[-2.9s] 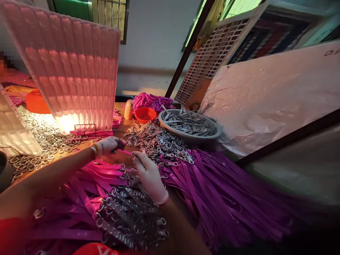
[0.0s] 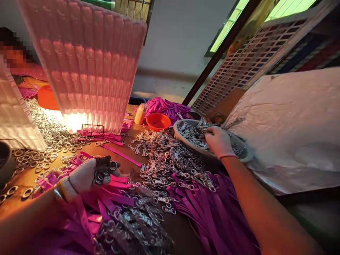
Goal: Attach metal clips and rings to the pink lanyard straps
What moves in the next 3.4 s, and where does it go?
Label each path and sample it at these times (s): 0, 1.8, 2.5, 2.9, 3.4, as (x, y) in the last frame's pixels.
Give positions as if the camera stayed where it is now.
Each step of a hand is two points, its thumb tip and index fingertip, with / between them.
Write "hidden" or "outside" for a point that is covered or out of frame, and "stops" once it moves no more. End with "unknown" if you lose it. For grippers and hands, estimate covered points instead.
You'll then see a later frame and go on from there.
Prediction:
pink lanyard strap: (122, 156) (122, 156) (118, 161) (115, 164) (110, 169)
handful of metal rings: (104, 170) (81, 222) (119, 173) (130, 158) (93, 184)
metal clips: (205, 132) hidden (160, 194) (149, 180) (107, 177)
left hand: (112, 159)/(118, 166) (84, 235)/(89, 225) unknown
right hand: (204, 131)/(198, 132) (93, 207)/(96, 208) (162, 195)/(155, 193) (151, 186)/(145, 177) (112, 187)/(109, 181)

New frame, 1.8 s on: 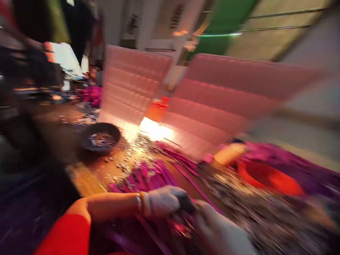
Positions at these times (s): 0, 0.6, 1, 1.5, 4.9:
pink lanyard strap: (195, 184) (191, 184) (188, 183) (184, 183) hidden
handful of metal rings: (185, 204) (212, 193) (223, 188) (198, 184) hidden
metal clips: hidden outside (272, 230) (209, 189) hidden
right hand: (188, 202)/(185, 204) outside/(279, 252) (277, 238)/(262, 222) (216, 200)/(207, 193) (195, 199)/(194, 199)

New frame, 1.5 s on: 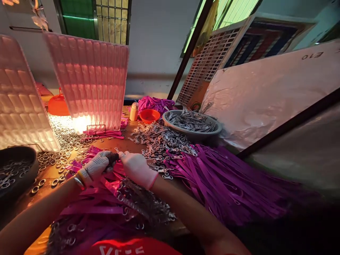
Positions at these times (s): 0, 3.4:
left hand: (118, 161)/(115, 163) (63, 165)/(59, 159)
right hand: (125, 159)/(121, 158) (119, 167)/(121, 167)

